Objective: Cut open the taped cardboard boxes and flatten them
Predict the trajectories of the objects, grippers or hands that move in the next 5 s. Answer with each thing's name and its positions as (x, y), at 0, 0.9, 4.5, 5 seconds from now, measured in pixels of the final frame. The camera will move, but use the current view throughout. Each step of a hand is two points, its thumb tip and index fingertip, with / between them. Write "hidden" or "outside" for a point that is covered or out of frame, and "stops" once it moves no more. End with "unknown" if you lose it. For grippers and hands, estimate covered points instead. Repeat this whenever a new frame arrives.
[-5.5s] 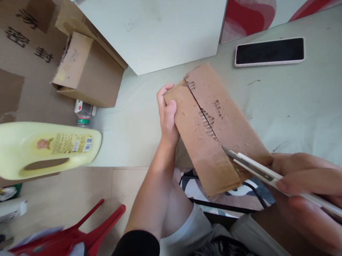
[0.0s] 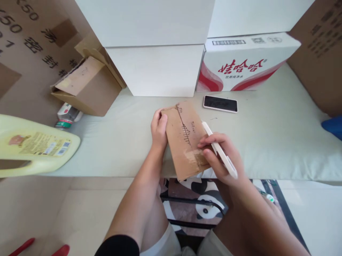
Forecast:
small brown cardboard box: (187, 139) (173, 125) (181, 114) (189, 115)
white utility knife: (219, 149) (237, 138) (206, 138) (224, 154)
left hand: (166, 113)/(168, 111) (151, 142)/(142, 126) (153, 122)/(164, 124) (169, 135)/(168, 118)
right hand: (205, 150)/(204, 146) (218, 136)/(222, 128) (212, 143)/(205, 134) (202, 137)/(204, 135)

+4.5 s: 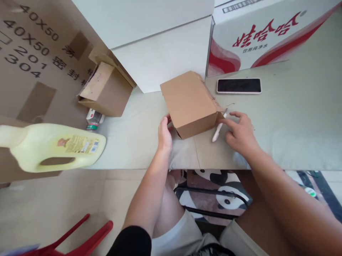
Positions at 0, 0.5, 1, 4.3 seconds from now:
small brown cardboard box: (190, 104) (199, 103) (210, 103) (193, 110)
white utility knife: (220, 126) (230, 143) stops
left hand: (163, 116)/(174, 116) (179, 127)/(177, 110) (188, 128)/(179, 108) (147, 114)/(153, 110)
right hand: (228, 131)/(219, 122) (216, 125)/(218, 123) (218, 127)/(215, 116) (245, 113)/(247, 113)

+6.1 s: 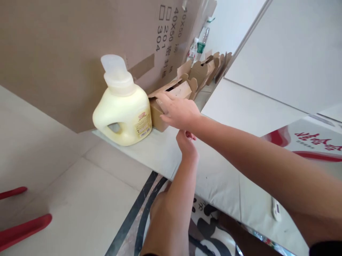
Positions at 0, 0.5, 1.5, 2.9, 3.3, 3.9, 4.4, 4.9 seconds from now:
white utility knife: (276, 208) (276, 208) hidden (286, 189) (301, 184) (310, 188) (306, 192) (294, 191)
brown cardboard box with open flaps: (170, 102) (179, 113) (296, 204) (265, 175) (267, 176) (272, 180) (272, 181) (271, 176)
left hand: (185, 128)/(189, 135) (162, 133)/(171, 143) (289, 163)/(296, 161) (250, 148)/(251, 151) (251, 148)/(252, 151) (261, 154)/(254, 158) (258, 154)/(257, 158) (261, 155)/(253, 153)
right hand: (164, 116)/(156, 99) (193, 123)/(184, 114) (341, 216)/(328, 202) (284, 193)/(281, 186) (305, 194)/(288, 184) (315, 194)/(289, 185) (310, 196)/(286, 182) (291, 194)/(272, 187)

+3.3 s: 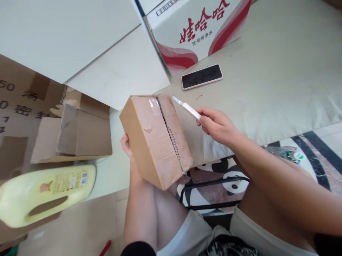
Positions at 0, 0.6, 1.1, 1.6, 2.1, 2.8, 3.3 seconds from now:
white utility knife: (192, 112) (192, 113) (193, 119) (186, 127) (178, 133) (183, 116) hidden
brown cardboard box with open flaps: (156, 140) (160, 140) (160, 141) (158, 137) (140, 128) (162, 129) (174, 131)
left hand: (124, 134)/(142, 126) (132, 132)/(151, 127) (132, 134)/(150, 126) (135, 131)/(144, 126) (114, 135)/(124, 127) (134, 125)/(144, 129) unknown
right hand: (197, 119)/(189, 120) (194, 117)/(185, 123) (195, 121)/(184, 120) (187, 131)/(179, 136) (185, 135)/(172, 133) (187, 144)/(172, 132) (188, 168)/(178, 147)

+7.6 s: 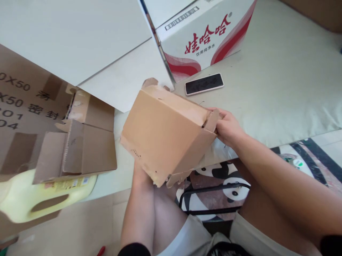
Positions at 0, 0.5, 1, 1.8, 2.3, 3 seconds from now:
brown cardboard box with open flaps: (168, 134) (161, 131) (162, 127) (193, 111) hidden hidden
right hand: (200, 121)/(201, 113) (197, 123)/(198, 119) (207, 111)/(207, 110) (221, 115)/(231, 123) unknown

